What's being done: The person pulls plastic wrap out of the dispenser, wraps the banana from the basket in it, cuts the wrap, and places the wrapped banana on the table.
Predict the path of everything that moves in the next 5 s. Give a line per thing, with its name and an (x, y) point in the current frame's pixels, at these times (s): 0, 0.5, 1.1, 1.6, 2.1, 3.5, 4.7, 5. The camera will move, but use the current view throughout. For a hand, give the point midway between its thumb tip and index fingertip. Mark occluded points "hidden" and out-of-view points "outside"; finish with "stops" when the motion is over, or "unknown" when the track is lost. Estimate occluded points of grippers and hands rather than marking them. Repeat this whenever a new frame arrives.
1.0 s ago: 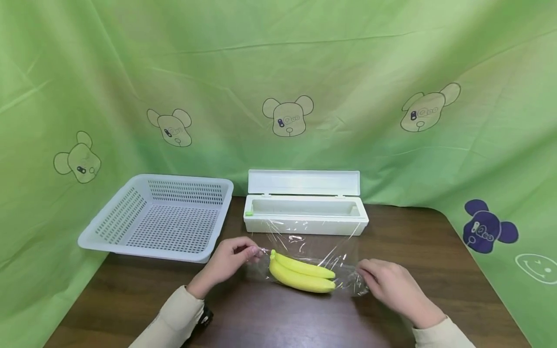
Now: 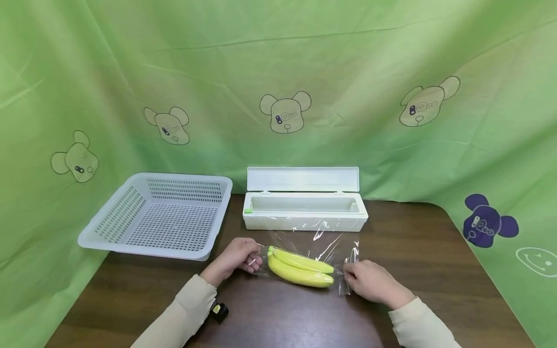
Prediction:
yellow banana bunch: (299, 268) (300, 268) (300, 268) (299, 267) (301, 262) (300, 238) stops
clear plastic wrap sheet: (305, 259) (305, 260) (306, 260) (305, 259) (304, 254) (302, 236) (309, 233) (309, 233)
left hand: (274, 253) (271, 245) (267, 232) (291, 249) (291, 247) (275, 221) (268, 204) (267, 205)
right hand: (365, 277) (366, 276) (363, 259) (335, 275) (337, 260) (341, 232) (265, 205) (261, 209)

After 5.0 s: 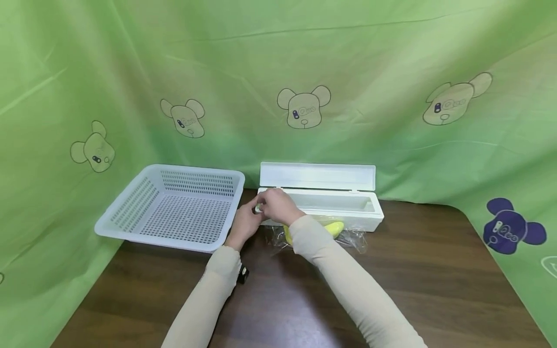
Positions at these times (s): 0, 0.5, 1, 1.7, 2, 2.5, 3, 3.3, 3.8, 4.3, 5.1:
small green slide cutter: (261, 206) (261, 206) (260, 206) (265, 206) (265, 206) (268, 206) (268, 206) (270, 207) (274, 207) (280, 207) (292, 207)
right hand: (274, 206) (278, 209) (276, 208) (278, 209) (279, 209) (281, 209) (283, 209) (285, 209) (289, 209) (294, 210) (306, 211)

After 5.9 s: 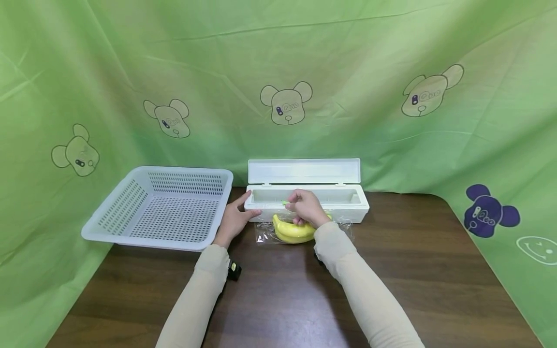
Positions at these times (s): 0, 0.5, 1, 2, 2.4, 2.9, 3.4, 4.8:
small green slide cutter: (286, 203) (292, 204) (295, 204) (296, 203) (299, 203) (303, 203) (309, 203) (319, 203)
right hand: (302, 206) (307, 206) (310, 206) (311, 206) (315, 206) (320, 206) (324, 206) (334, 206)

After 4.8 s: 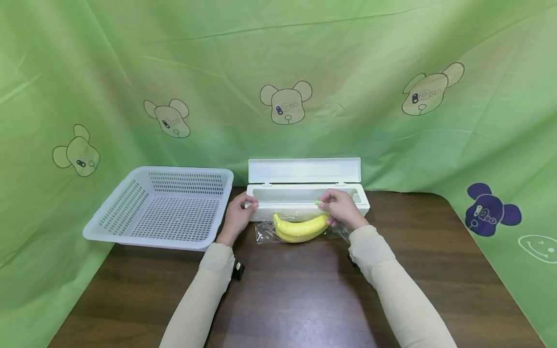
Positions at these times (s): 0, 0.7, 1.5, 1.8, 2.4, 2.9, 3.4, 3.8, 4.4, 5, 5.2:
small green slide cutter: (319, 202) (329, 203) (340, 203) (341, 203) (342, 204) (347, 203) (351, 203) (353, 203) (356, 203) (363, 204) (363, 204)
right hand: (334, 205) (345, 205) (357, 205) (359, 204) (361, 204) (365, 204) (368, 204) (369, 204) (373, 204) (380, 206) (380, 206)

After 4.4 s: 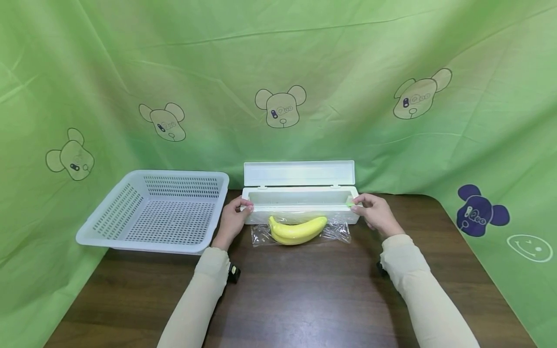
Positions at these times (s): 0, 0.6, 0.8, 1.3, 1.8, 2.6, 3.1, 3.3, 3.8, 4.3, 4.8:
yellow banana bunch: (298, 231) (298, 231) (298, 231) (298, 231) (298, 231) (297, 234) (303, 247) (304, 254) stops
clear plastic wrap sheet: (300, 230) (300, 230) (300, 230) (300, 230) (301, 231) (299, 233) (304, 243) (305, 252) (306, 256) (301, 253) (300, 254)
left hand: (266, 206) (266, 206) (266, 206) (268, 208) (265, 211) (265, 212) (267, 230) (267, 246) (271, 265) (265, 257) (288, 245)
right hand: (367, 206) (374, 207) (374, 208) (365, 207) (367, 213) (358, 215) (372, 233) (376, 248) (372, 264) (359, 257) (337, 246)

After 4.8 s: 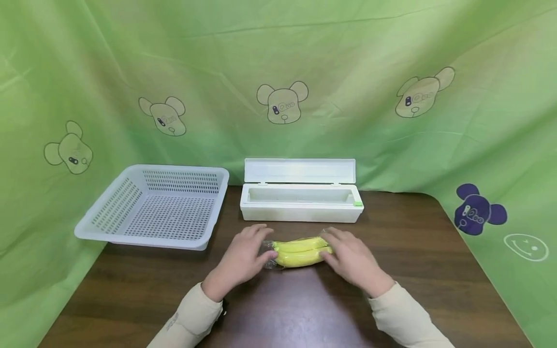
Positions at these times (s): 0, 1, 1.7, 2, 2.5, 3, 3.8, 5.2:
left hand: (288, 242) (281, 230) (285, 235) (276, 236) (287, 223) (297, 231) stops
right hand: (337, 243) (318, 251) stops

